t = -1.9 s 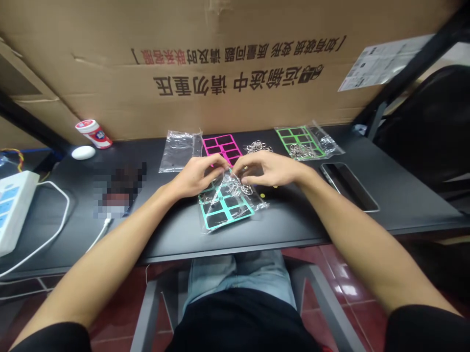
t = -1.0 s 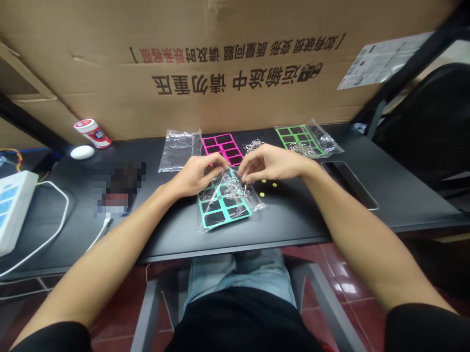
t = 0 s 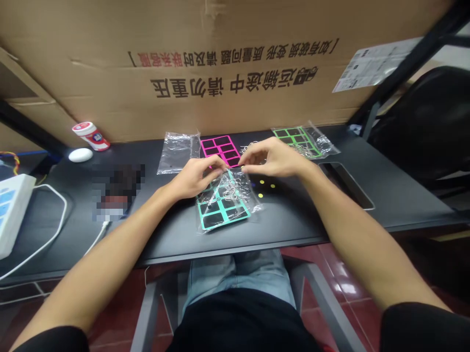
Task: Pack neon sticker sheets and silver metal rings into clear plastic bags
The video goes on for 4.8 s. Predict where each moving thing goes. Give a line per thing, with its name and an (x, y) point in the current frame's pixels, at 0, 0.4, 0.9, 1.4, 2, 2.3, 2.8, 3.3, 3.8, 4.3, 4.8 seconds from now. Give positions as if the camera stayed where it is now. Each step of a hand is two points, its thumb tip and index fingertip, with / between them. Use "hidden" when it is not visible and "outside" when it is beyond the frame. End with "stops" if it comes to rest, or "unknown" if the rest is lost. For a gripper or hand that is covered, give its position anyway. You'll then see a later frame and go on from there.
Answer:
bunch of silver metal rings: (232, 187) (232, 187) (244, 167) (236, 185) (237, 183) (245, 169) (251, 156) (256, 152) stops
right hand: (243, 173)/(240, 169) (239, 189)/(239, 183) (242, 161)/(246, 156) (240, 179)/(235, 173) (240, 177)/(236, 176) (243, 159)/(245, 154) (247, 157)/(249, 156) (239, 181)/(231, 173) (247, 152)/(247, 149) (247, 161)/(243, 161) (235, 186)/(236, 184)

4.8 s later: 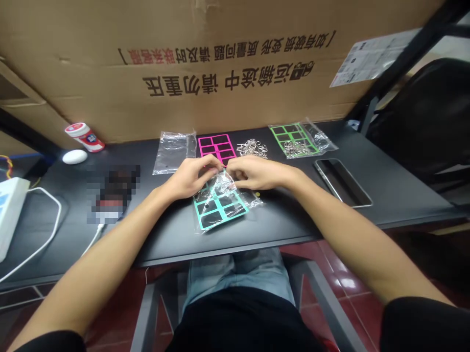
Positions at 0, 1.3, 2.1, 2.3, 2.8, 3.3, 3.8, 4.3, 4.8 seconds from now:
right hand: (232, 185)/(233, 183) (212, 203)/(198, 199) (234, 190)/(229, 187) (234, 186)/(231, 182) (244, 150)/(246, 150) (232, 187)/(233, 183) (229, 189)/(237, 188) (242, 150)/(245, 149) (230, 199)/(236, 194)

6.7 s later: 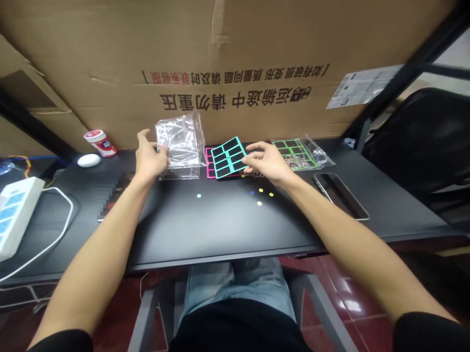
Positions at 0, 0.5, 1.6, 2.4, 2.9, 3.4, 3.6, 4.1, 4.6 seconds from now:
teal sticker sheet: (229, 157) (223, 158) stops
clear plastic bag: (181, 142) (183, 160) stops
green sticker sheet: (295, 154) (295, 154) (295, 154) (286, 128) (219, 173) (225, 192) (226, 195) (220, 215) (222, 214)
clear plastic bag: (303, 153) (303, 153) (301, 153) (289, 125) (221, 173) (229, 192) (231, 195) (222, 214) (224, 213)
bunch of silver metal rings: (299, 163) (299, 163) (299, 163) (276, 160) (213, 200) (223, 216) (225, 220) (216, 230) (218, 229)
left hand: (167, 149)/(153, 131) (171, 162)/(164, 139) (184, 150)/(181, 136) (199, 152)/(198, 144) (209, 159)/(204, 156) (208, 176)/(212, 172) (213, 177)/(213, 174) (219, 185)/(233, 179) (225, 187)/(228, 190)
right hand: (240, 159)/(247, 151) (235, 163)/(239, 160) (307, 156)/(318, 150) (323, 110)/(328, 119) (235, 160)/(246, 156) (239, 176)/(248, 174) (235, 182)/(247, 176) (232, 199)/(225, 194) (233, 211)/(229, 204)

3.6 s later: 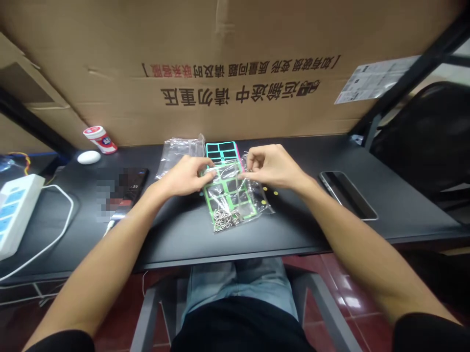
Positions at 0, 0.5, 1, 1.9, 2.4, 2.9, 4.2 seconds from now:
green sticker sheet: (228, 194) (222, 214) (224, 213) (213, 211) (218, 209) stops
clear plastic bag: (235, 195) (227, 214) (228, 213) (218, 209) (221, 210) (222, 208) (224, 207)
bunch of silver metal rings: (227, 219) (219, 230) (220, 229) (207, 211) (229, 204) stops
left hand: (215, 175)/(214, 172) (221, 183)/(236, 177) (227, 185)/(230, 188) (225, 182)/(227, 184) stops
right hand: (238, 180)/(250, 174) (235, 198)/(227, 192) (236, 210)/(231, 203) (216, 220)/(209, 219) (241, 200)/(232, 199) (241, 201)/(241, 198) (238, 178)/(240, 175)

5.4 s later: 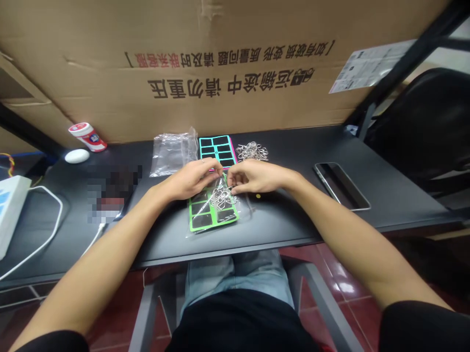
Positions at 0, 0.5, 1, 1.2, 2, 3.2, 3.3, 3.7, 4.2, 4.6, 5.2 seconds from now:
right hand: (233, 194)/(233, 190) (234, 164)/(240, 162) (248, 150)/(250, 150) (238, 169)/(237, 168) (246, 153)/(246, 152) (232, 191)/(235, 191) (234, 183)/(236, 183) (231, 188)/(231, 185) (245, 152)/(247, 154) (231, 188)/(232, 185) (231, 194)/(231, 192)

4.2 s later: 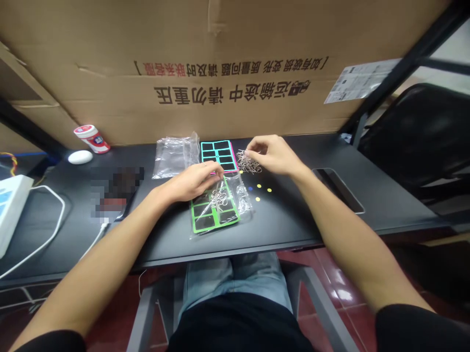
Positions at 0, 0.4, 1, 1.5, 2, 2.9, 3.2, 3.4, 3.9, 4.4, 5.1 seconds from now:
bunch of silver metal rings: (220, 199) (220, 199) (220, 199) (220, 199) (220, 199) (220, 199) (220, 199) (220, 199) (220, 196) (223, 187) (249, 159)
right hand: (245, 156)/(247, 159) (232, 190)/(233, 188) (232, 196)/(231, 194) (239, 186)/(240, 186) (239, 169)/(236, 170) (240, 164)/(240, 164) (248, 157)/(245, 158) (229, 186)/(226, 186) (225, 196)/(229, 195) (228, 181)/(230, 180) (252, 149)/(252, 147)

